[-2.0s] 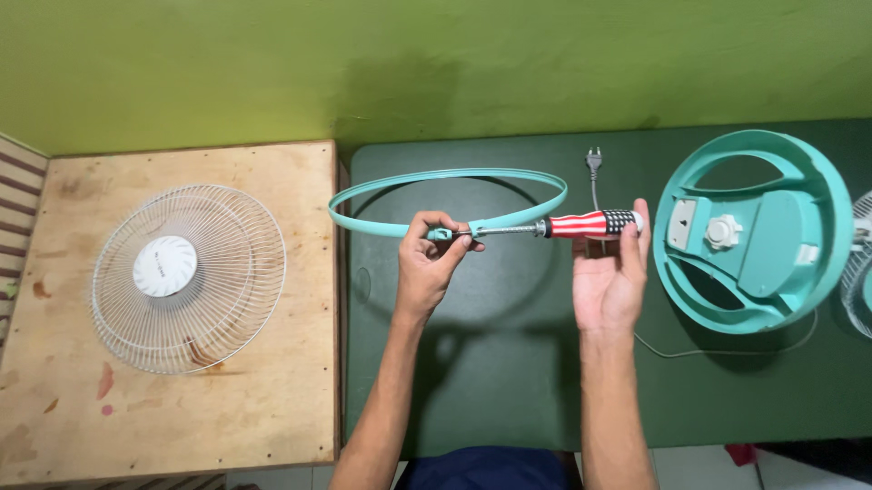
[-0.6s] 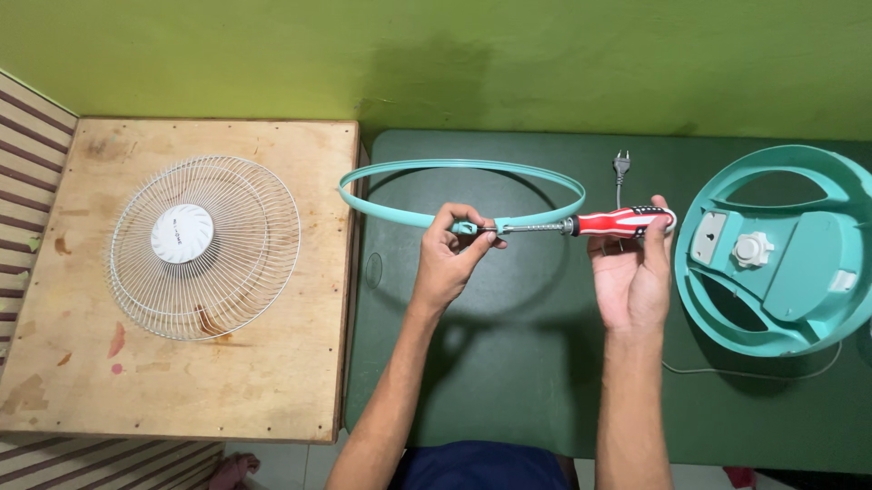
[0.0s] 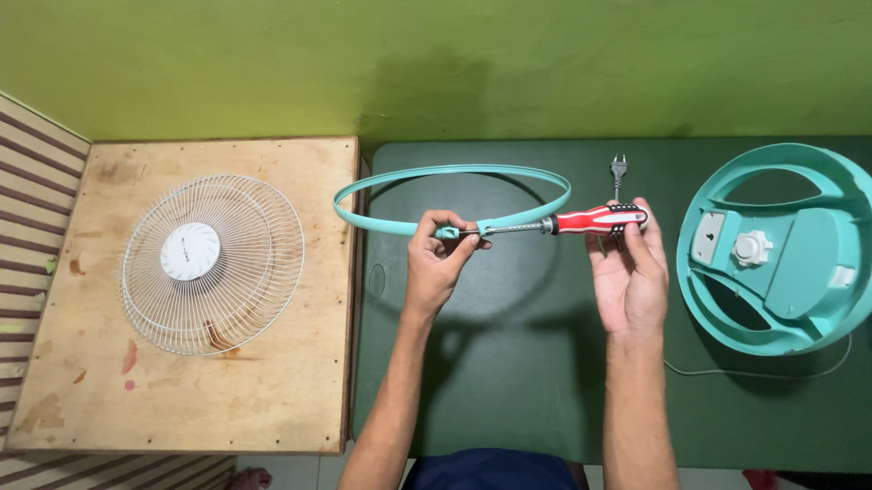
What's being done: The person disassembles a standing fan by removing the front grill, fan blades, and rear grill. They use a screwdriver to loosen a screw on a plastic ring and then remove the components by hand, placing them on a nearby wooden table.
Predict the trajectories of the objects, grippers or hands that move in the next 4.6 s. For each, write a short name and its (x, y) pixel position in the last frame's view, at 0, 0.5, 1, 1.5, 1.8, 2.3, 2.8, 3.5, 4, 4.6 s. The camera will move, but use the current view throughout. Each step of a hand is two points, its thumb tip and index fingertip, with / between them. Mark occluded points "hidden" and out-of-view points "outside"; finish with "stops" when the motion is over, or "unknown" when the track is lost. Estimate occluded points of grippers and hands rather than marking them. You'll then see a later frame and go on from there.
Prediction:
teal plastic ring: (452, 200) (450, 197) (451, 197) (456, 204) (465, 207) (471, 210) (474, 210) (543, 222) (560, 219) (597, 216)
flag-patterned screwdriver: (572, 223) (580, 226) (579, 229) (588, 232) (598, 232) (600, 233) (604, 235) (664, 227) (683, 223) (700, 217)
small dark screw: (469, 231) (475, 232) (475, 230) (481, 234) (490, 235) (494, 240) (502, 238) (580, 238) (599, 235) (624, 232)
left hand: (474, 236)/(463, 223) (480, 238)/(480, 227) (481, 237)/(479, 225) (487, 239)/(474, 224) (494, 241)/(479, 228) (501, 245)/(486, 231) (509, 243)/(493, 230) (587, 242)/(570, 233) (604, 240)/(586, 230) (631, 235)/(610, 230)
right hand: (637, 224)/(639, 199) (655, 229)/(646, 201) (665, 232)/(649, 210) (667, 229)/(664, 203) (679, 228)/(668, 206) (675, 236)/(675, 211) (694, 241)/(677, 221) (746, 228)/(733, 207) (767, 216)/(754, 197) (780, 216)/(764, 189)

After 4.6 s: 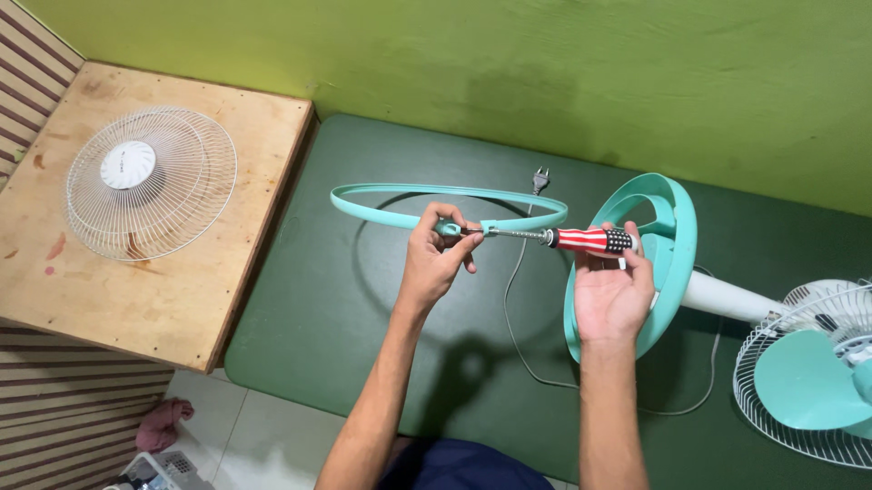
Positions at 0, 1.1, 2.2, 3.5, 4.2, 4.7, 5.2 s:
teal plastic ring: (450, 210) (452, 211) (440, 210) (277, 113) (297, 145) (292, 148) (270, 155)
flag-patterned screwdriver: (567, 238) (568, 239) (552, 231) (436, 276) (425, 277) (391, 253) (391, 253)
left hand: (479, 235)/(460, 225) (481, 234)/(461, 224) (462, 238)/(444, 223) (253, 153)/(248, 150) (282, 177)/(281, 173) (281, 177)/(283, 174) (270, 178)/(275, 170)
right hand: (632, 250)/(631, 223) (637, 254)/(636, 227) (613, 232)/(619, 219) (474, 275)/(475, 283) (459, 276)/(465, 292) (468, 251)/(471, 264) (286, 185)/(281, 171)

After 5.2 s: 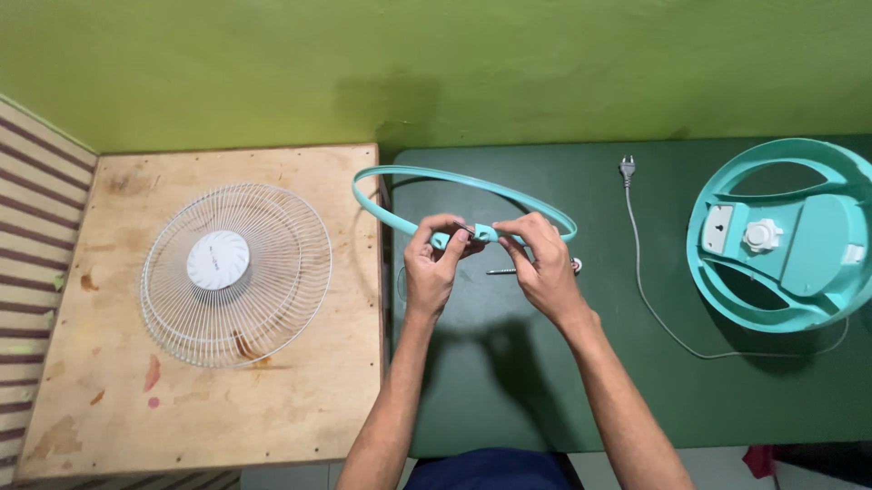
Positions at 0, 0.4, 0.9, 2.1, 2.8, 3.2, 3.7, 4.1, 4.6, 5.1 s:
teal plastic ring: (465, 208) (475, 211) (486, 218) (376, 206) (271, 262) (274, 286) (266, 274) (268, 274) (256, 273) (237, 271)
left hand: (463, 232)/(462, 222) (473, 239)/(474, 237) (495, 234)/(495, 220) (193, 267)/(220, 288) (87, 289)/(98, 278) (149, 298)/(127, 279) (138, 299)/(127, 297) (141, 296)/(126, 285) (125, 304)/(108, 288) (231, 269)/(244, 272)
right hand: (500, 237)/(495, 224) (509, 244)/(501, 230) (511, 240)/(514, 229) (510, 216)/(507, 211) (359, 266)/(360, 270) (341, 279)/(344, 282) (352, 289)/(356, 290) (333, 300)/(343, 297) (333, 307)/(340, 294) (423, 308)/(410, 313)

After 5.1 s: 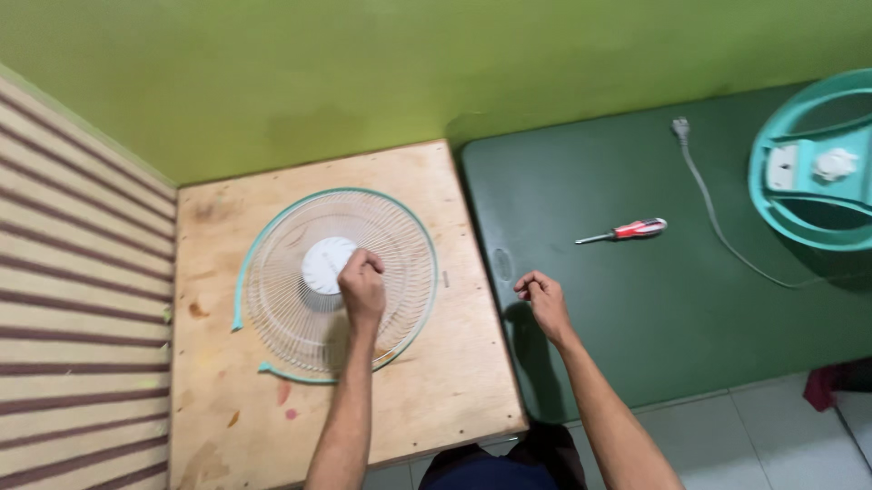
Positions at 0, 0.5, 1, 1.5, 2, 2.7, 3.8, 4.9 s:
left hand: (365, 266)/(377, 268) (655, 282)/(659, 271) outside outside outside outside outside outside
right hand: (529, 280)/(517, 287) (707, 288)/(694, 287) outside outside outside outside outside outside

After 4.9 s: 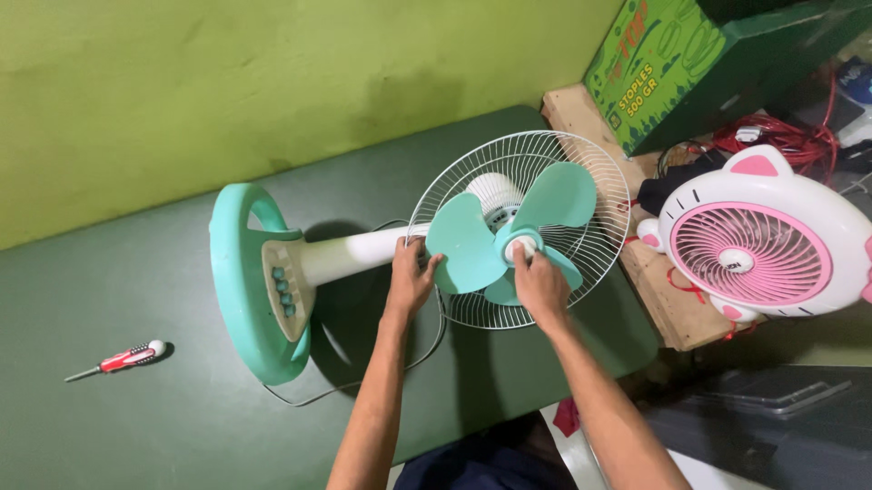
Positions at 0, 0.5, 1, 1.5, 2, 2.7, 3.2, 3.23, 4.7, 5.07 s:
left hand: (439, 253)/(428, 239) (440, 255)/(428, 245) (440, 255)/(428, 243) (443, 261)/(430, 250) (442, 262)/(425, 260) stops
right hand: (514, 246)/(527, 259) (545, 262)/(552, 253) (517, 265)/(524, 235) (509, 254)/(527, 236) (521, 268)/(529, 241) (519, 263)/(539, 237) (520, 255)/(534, 240) (521, 256)/(535, 239) (538, 261)/(542, 242) (526, 263)/(536, 242)

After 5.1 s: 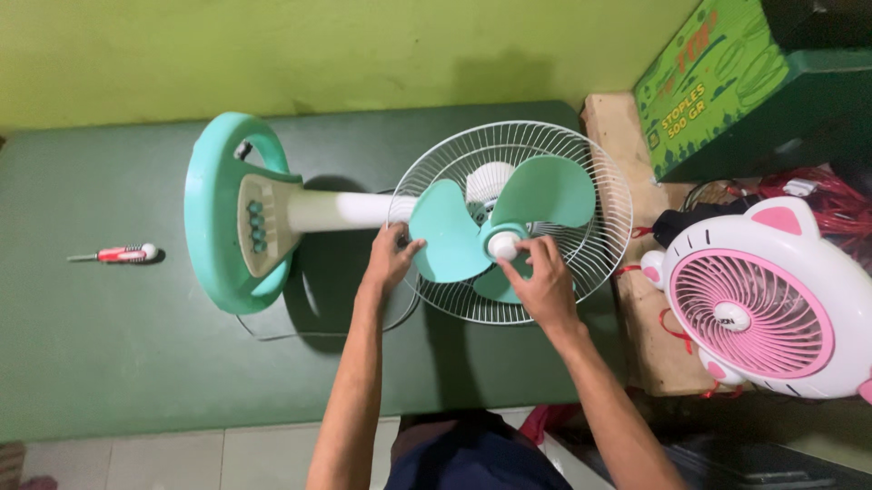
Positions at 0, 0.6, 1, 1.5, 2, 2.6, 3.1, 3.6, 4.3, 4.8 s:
left hand: (422, 244)/(408, 240) (418, 243)/(407, 236) (417, 243)/(407, 235) (418, 242)/(405, 237) (418, 244)/(409, 235) (419, 247)/(405, 240) (415, 232)/(404, 222) stops
right hand: (499, 265)/(514, 246) (486, 257)/(506, 242) (489, 260)/(515, 250) (498, 263)/(510, 259) (482, 260)/(505, 243) (485, 260)/(501, 243) (479, 259)/(506, 240) (483, 262)/(504, 242) (494, 252)/(510, 237) (502, 262)/(504, 246)

